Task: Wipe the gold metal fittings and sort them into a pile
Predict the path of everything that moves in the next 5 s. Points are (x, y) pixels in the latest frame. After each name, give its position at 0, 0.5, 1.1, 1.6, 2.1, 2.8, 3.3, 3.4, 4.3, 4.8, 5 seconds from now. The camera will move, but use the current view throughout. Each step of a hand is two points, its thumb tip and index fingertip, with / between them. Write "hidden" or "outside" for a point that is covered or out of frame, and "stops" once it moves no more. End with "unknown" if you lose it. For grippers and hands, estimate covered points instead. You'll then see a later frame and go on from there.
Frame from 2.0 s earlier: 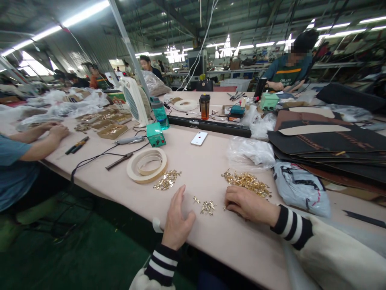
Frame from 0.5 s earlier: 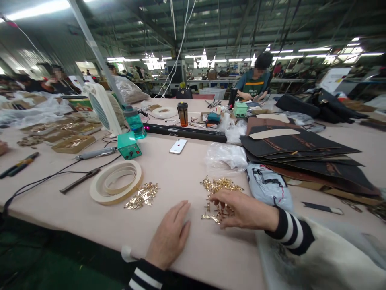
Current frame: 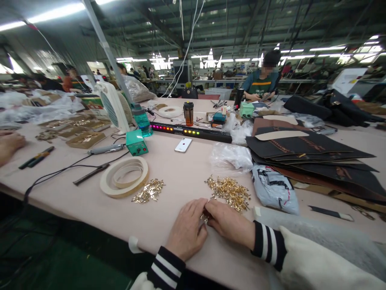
bunch of gold metal fittings: hidden hidden hidden hidden hidden hidden hidden hidden (201, 192) (201, 213) (199, 214)
left hand: (200, 227)/(209, 202) (191, 228)/(192, 215) (176, 224)/(178, 202) (189, 223)/(188, 204) (203, 225)/(196, 203) (190, 227)/(179, 202) (201, 214)/(201, 216) (184, 203)/(184, 206) (179, 212)/(180, 202) (173, 218)/(180, 200) (176, 224)/(189, 202)
right hand: (211, 222)/(203, 214) (220, 222)/(210, 218) (211, 203)/(211, 205) (210, 201)/(211, 202) (212, 203)/(211, 202) (212, 203)/(212, 203) (213, 204)/(212, 202) (213, 204)/(211, 202) (206, 201)/(198, 191) (216, 207)/(195, 194) (209, 211)/(196, 204)

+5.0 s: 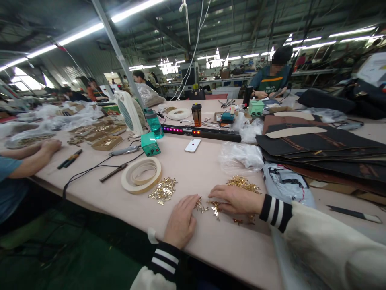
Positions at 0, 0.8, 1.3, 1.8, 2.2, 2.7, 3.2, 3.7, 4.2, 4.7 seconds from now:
bunch of gold metal fittings: hidden hidden hidden hidden hidden hidden hidden hidden (229, 202) (234, 215)
left hand: (189, 217)/(200, 197) (189, 215)/(198, 206) (191, 217)/(198, 215) (188, 211)/(193, 205) (183, 208)/(182, 193) (192, 220)/(201, 213) (197, 219)/(200, 200) (201, 196)/(204, 196) (204, 207)/(208, 194) (233, 222)/(236, 216)
right hand: (220, 206)/(207, 199) (212, 199)/(208, 200) (221, 207)/(213, 199) (222, 208)/(218, 210) (224, 208)/(217, 210) (233, 214)/(218, 220) (229, 212)/(219, 218) (230, 212)/(221, 217) (228, 218)/(221, 201) (238, 222)/(235, 212)

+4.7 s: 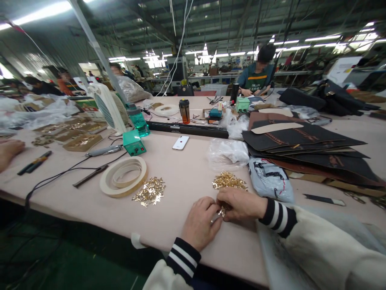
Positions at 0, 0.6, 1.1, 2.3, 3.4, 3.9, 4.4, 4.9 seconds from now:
bunch of gold metal fittings: (221, 212) (197, 204) (197, 204) hidden hidden hidden hidden hidden
left hand: (220, 219)/(223, 213) (184, 211)/(190, 200) (171, 207)/(173, 195) (197, 206)/(202, 201) (180, 208)/(186, 197) (197, 224)/(199, 219) (190, 222)/(195, 219) (176, 219)/(184, 203)
right hand: (225, 218)/(222, 209) (217, 206)/(212, 205) (195, 205)/(195, 204) (214, 200)/(209, 197) (211, 222)/(194, 207) (216, 218)/(206, 211) (208, 209)/(209, 213) (211, 213)/(205, 211)

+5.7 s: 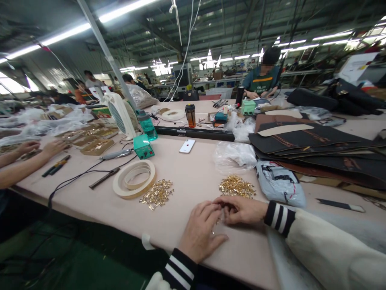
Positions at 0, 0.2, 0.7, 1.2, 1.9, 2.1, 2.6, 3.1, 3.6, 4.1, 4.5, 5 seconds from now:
bunch of gold metal fittings: hidden hidden (230, 193) (219, 200) (208, 216) (208, 217) (208, 217) (208, 217) (208, 217) (208, 217) (212, 220) hidden
left hand: (223, 236)/(222, 216) (212, 213)/(213, 213) (186, 204)/(189, 199) (189, 212)/(193, 211) (186, 214)/(194, 203) (187, 218)/(200, 205) (188, 220)/(202, 205) (188, 217)/(199, 206) (188, 220)/(195, 215) (192, 222)/(196, 206) (219, 228)/(218, 207) (178, 190)/(179, 188)
right hand: (228, 225)/(212, 208) (231, 218)/(217, 199) (232, 211)/(221, 187) (222, 204)/(222, 202) (220, 219)/(207, 200) (222, 213)/(214, 205) (218, 213)/(216, 209) (224, 206)/(218, 208) (225, 206)/(221, 210) (224, 207)/(221, 211) (224, 207)/(221, 210) (237, 209)/(225, 190)

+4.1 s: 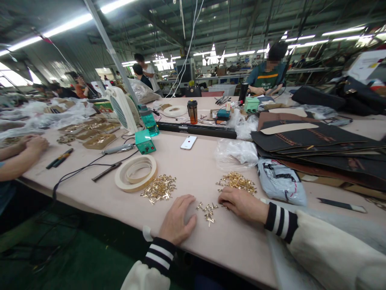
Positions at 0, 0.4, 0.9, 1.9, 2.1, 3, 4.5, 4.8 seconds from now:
bunch of gold metal fittings: hidden hidden hidden hidden hidden hidden (236, 190) (225, 192)
left hand: (192, 216)/(196, 201) (219, 223)/(218, 203) (178, 185)/(180, 184) (193, 206)/(198, 204) (193, 206)/(198, 203) (194, 206)/(198, 202) (183, 200)/(189, 195) (182, 201)/(188, 199)
right hand: (224, 202)/(221, 206) (225, 202)/(221, 205) (237, 206)/(225, 186) (225, 209)/(214, 200) (229, 200)/(222, 192) (227, 192)/(225, 195) (239, 202)/(230, 186) (229, 201)/(221, 193)

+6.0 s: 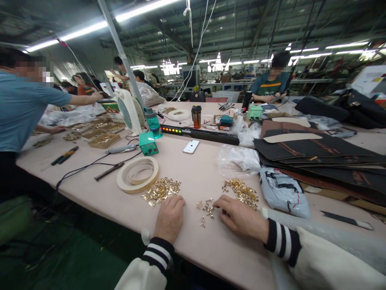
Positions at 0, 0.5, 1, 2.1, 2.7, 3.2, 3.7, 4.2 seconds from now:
bunch of gold metal fittings: hidden hidden hidden (240, 199) (211, 208) (211, 208) (211, 208) (214, 210)
left hand: (180, 206)/(186, 206) (179, 206)/(186, 206) (182, 205)/(187, 198) (189, 212)/(195, 212) (185, 212)/(192, 213) (185, 213)/(191, 214) (185, 213)/(191, 213) (192, 212)/(208, 200)
right hand: (222, 215)/(213, 209) (221, 201)/(221, 204) (226, 202)/(225, 205) (241, 211)/(236, 197) (221, 217)/(207, 204) (232, 219)/(217, 194) (231, 212)/(219, 200) (230, 212)/(217, 202)

